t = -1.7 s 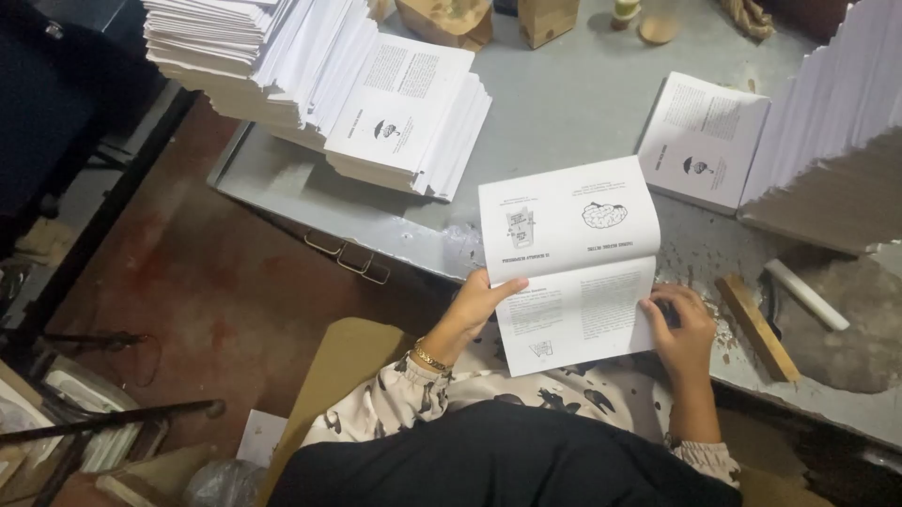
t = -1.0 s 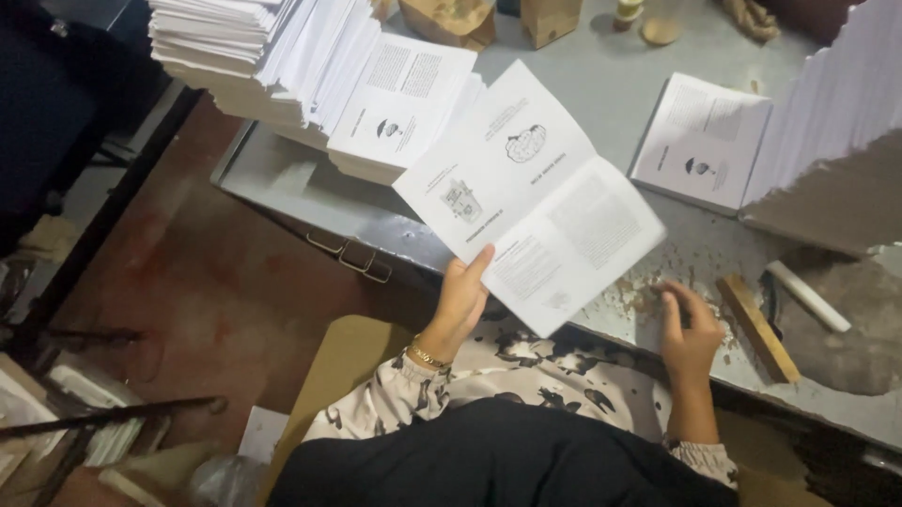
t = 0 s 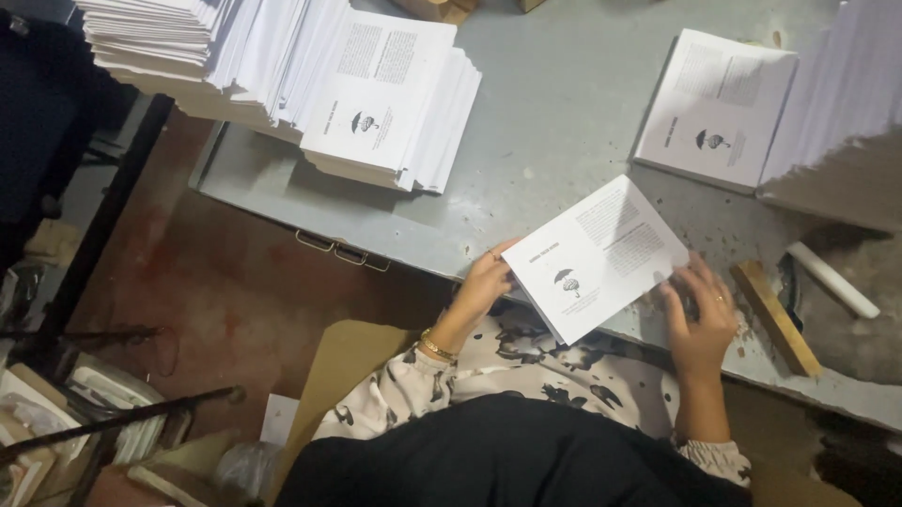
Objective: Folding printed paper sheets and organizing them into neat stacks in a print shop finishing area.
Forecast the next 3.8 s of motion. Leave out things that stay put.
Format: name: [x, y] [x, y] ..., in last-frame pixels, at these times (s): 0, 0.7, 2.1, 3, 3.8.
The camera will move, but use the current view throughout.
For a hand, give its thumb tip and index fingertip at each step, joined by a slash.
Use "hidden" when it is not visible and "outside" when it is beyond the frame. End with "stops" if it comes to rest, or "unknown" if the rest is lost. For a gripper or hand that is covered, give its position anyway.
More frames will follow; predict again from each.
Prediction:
printed paper sheet: [595, 259] [596, 254] [716, 105] [717, 105] [717, 114]
left hand: [517, 262]/[522, 239] [499, 248]/[521, 235] [660, 151]/[643, 122] [678, 165]/[642, 119] [350, 107]/[312, 95]
right hand: [664, 284]/[675, 272] [645, 286]/[652, 281] [716, 289]/[696, 280] [712, 283]/[691, 278] [699, 289]/[693, 275]

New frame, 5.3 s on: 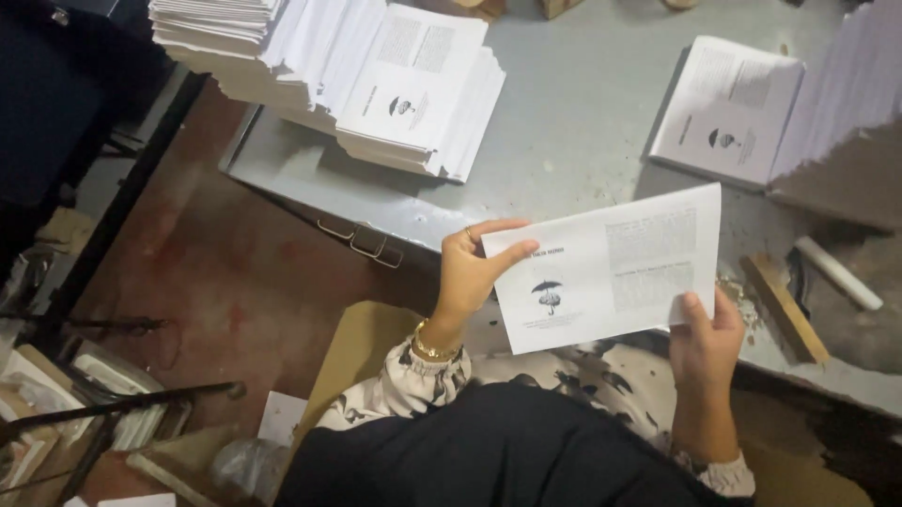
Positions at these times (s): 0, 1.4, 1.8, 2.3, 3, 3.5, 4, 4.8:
printed paper sheet: [606, 269] [626, 278] [641, 271] [653, 267] [605, 264] [582, 221] [608, 201] [606, 249]
left hand: [534, 246]/[526, 225] [567, 337]/[573, 277] [575, 326]/[580, 277] [579, 325]/[585, 281] [565, 267]/[543, 244] [499, 234]/[493, 223] [578, 263]/[597, 253] [577, 301]/[585, 291]
right hand: [686, 295]/[686, 267] [682, 293]/[676, 279] [684, 288]/[663, 272] [689, 290]/[665, 272] [686, 309]/[659, 323] [690, 327]/[657, 330] [821, 356]/[820, 342] [598, 285]/[597, 253]

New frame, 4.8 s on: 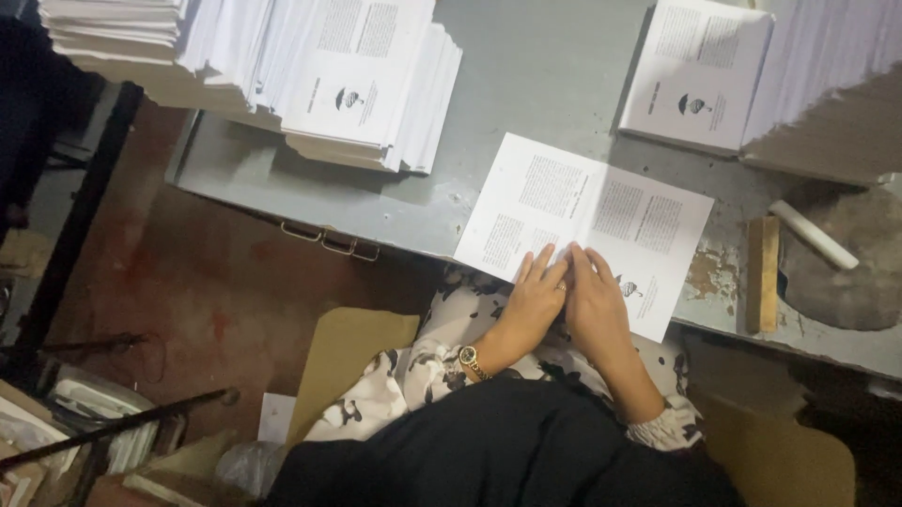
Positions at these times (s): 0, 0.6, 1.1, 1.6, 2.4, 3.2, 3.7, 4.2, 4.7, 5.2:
printed paper sheet: [584, 235] [579, 227] [577, 239] [576, 242] [575, 238] [652, 274] [628, 232] [574, 234] [558, 240] [553, 252]
left hand: [558, 293]/[565, 283] [562, 293]/[567, 289] [560, 294]/[555, 307] [558, 299]/[556, 309] [555, 306]/[577, 267] [545, 270]/[541, 256] [609, 271]/[619, 235] [559, 223]/[590, 218] [507, 274]/[496, 268] [509, 253]/[493, 217]
right hand: [577, 280]/[573, 246] [599, 201]/[594, 168] [585, 261]/[576, 228] [588, 237]/[580, 208] [599, 223]/[596, 177] [681, 305]/[688, 313] [650, 286]/[670, 286] [604, 275]/[599, 257] [592, 278]/[584, 258] [598, 283]/[598, 258]

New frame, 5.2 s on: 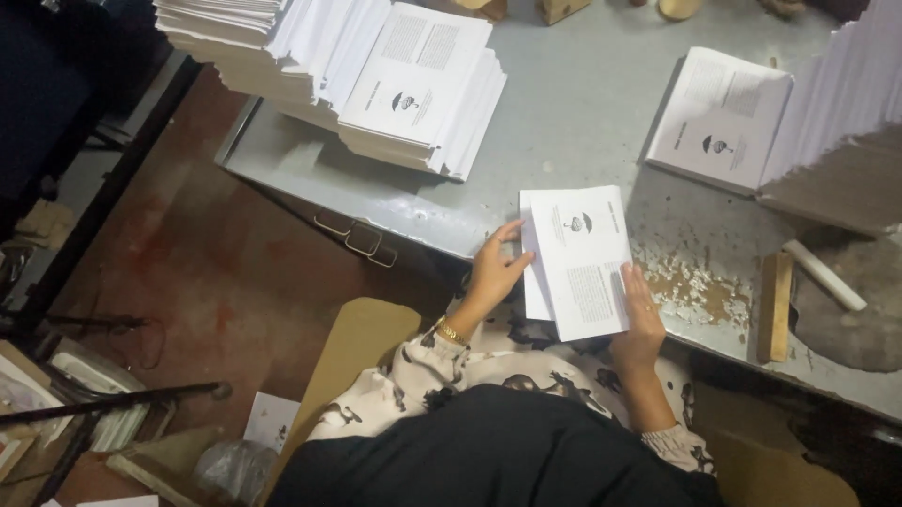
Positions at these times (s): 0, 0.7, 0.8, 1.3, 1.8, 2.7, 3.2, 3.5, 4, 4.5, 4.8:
printed paper sheet: [578, 262] [575, 260] [574, 256] [571, 252] [592, 260] [584, 267] [584, 269] [587, 270] [588, 277] stops
left hand: [536, 258]/[524, 224] [539, 261]/[538, 242] [540, 260]/[539, 243] [534, 246]/[530, 242] [526, 261]/[527, 270] [517, 270]/[521, 270] [515, 272]/[520, 270] [515, 275]/[518, 274] [516, 283]/[520, 289] [510, 280]/[513, 280] [510, 280]/[513, 280]
right hand: [618, 295]/[621, 270] [609, 296]/[601, 273] [608, 295]/[600, 272] [592, 311]/[587, 273] [648, 288]/[671, 270] [664, 298]/[680, 292] [673, 303]/[680, 296] [679, 304]/[681, 297] [650, 307]/[675, 290] [668, 314]/[680, 301] [668, 313]/[678, 300]

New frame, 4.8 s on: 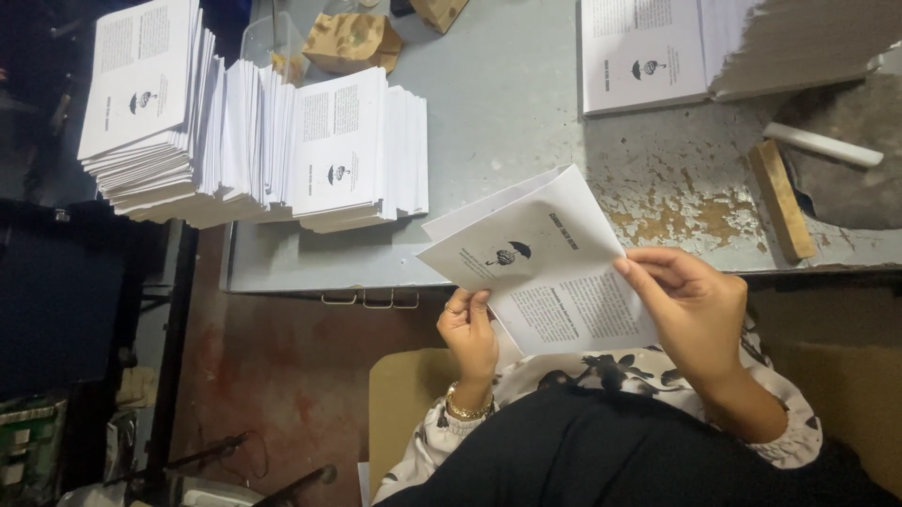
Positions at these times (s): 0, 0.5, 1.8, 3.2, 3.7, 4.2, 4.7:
printed paper sheet: [544, 265] [547, 205] [547, 189] [543, 190] stops
wooden creasing block: [782, 201] [782, 201] [782, 201] [782, 201] [761, 190] [621, 172] [643, 241]
left hand: [483, 290]/[488, 287] [496, 220]/[497, 213] [499, 195]/[476, 176] [557, 208]/[581, 188] [532, 216]/[579, 187] [558, 205]/[567, 174] [566, 208]/[563, 171]
right hand: [621, 268]/[626, 252] [603, 197]/[602, 193] [591, 181]/[599, 177] [596, 182]/[602, 180] [741, 176]/[764, 151] [601, 182]/[578, 179] [616, 260]/[594, 253]

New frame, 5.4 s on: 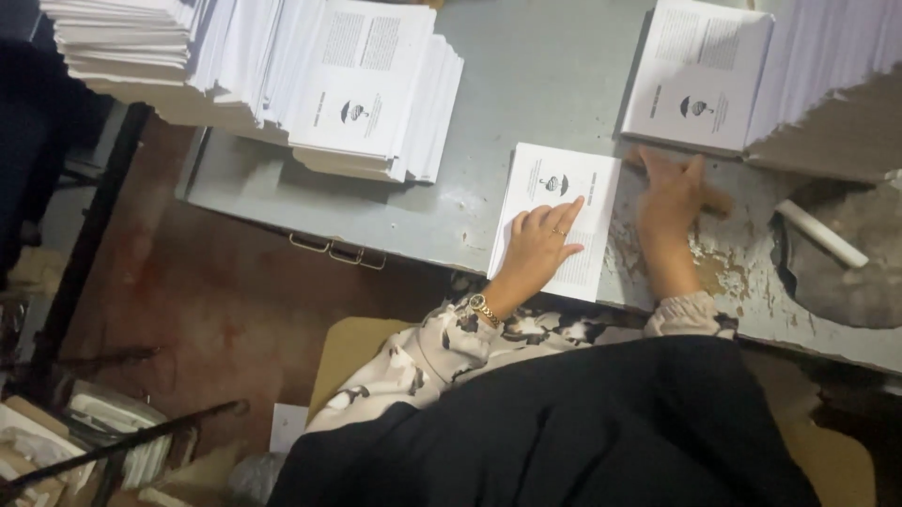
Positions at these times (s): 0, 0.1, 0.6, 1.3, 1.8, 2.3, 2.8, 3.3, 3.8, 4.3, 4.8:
printed paper sheet: [555, 221] [555, 223] [550, 220] [549, 221] [548, 226] [555, 247] [543, 323] [661, 82] [678, 71] stops
printed paper sheet: [362, 79] [362, 79] [362, 79] [362, 79] [362, 79] [362, 79] [362, 79] [362, 79] [362, 79] [363, 78] [475, 138]
wooden creasing block: [679, 183] [668, 205] [661, 170] [654, 262] [699, 213] stops
left hand: [579, 247]/[583, 200] [579, 246]/[582, 198] [579, 248]/[579, 200] [576, 245]/[579, 201] [596, 310]/[602, 249] [556, 305]/[583, 299] [480, 349]/[486, 378] [488, 280]/[495, 259] [326, 184]/[324, 172] [345, 114]/[283, 111] [388, 187]/[373, 174]
right hand: [652, 181]/[642, 159] [646, 191]/[633, 178] [639, 167]/[626, 143] [639, 258]/[613, 247] [667, 203]/[674, 160] [641, 293]/[588, 303] [610, 317]/[593, 295] [654, 148]/[672, 136] [682, 194]/[705, 169] [719, 229]/[724, 210] [702, 236]/[726, 218]

